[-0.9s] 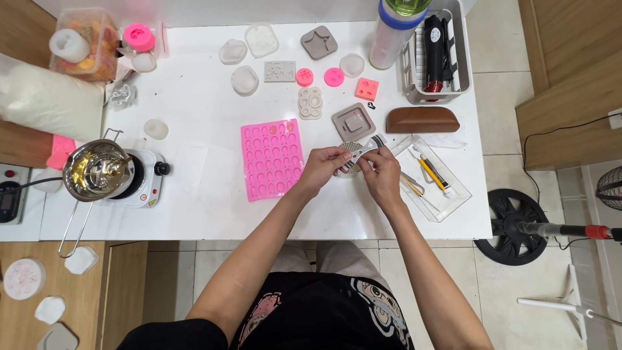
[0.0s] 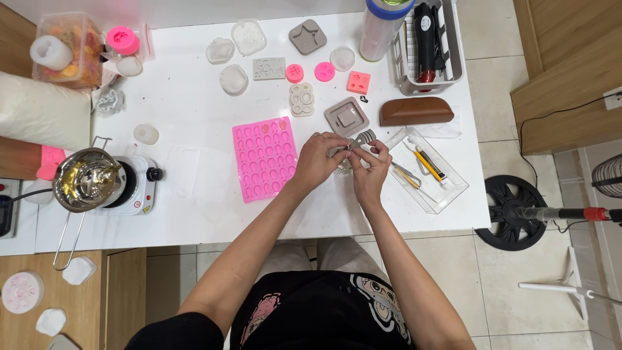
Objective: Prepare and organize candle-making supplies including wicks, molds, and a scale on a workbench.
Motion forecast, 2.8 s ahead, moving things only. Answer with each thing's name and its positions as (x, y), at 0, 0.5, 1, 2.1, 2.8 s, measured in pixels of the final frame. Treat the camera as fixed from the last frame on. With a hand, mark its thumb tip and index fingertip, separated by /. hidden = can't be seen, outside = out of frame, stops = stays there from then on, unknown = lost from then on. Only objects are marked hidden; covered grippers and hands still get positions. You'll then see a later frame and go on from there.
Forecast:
left hand: (347, 155)/(351, 146) (346, 152)/(350, 148) (347, 154)/(350, 152) (344, 142)/(346, 141) (347, 148)/(348, 145)
right hand: (346, 152)/(348, 150) (351, 159)/(352, 151) (364, 150)/(372, 134) (357, 160)/(358, 157) (351, 159)/(349, 156)

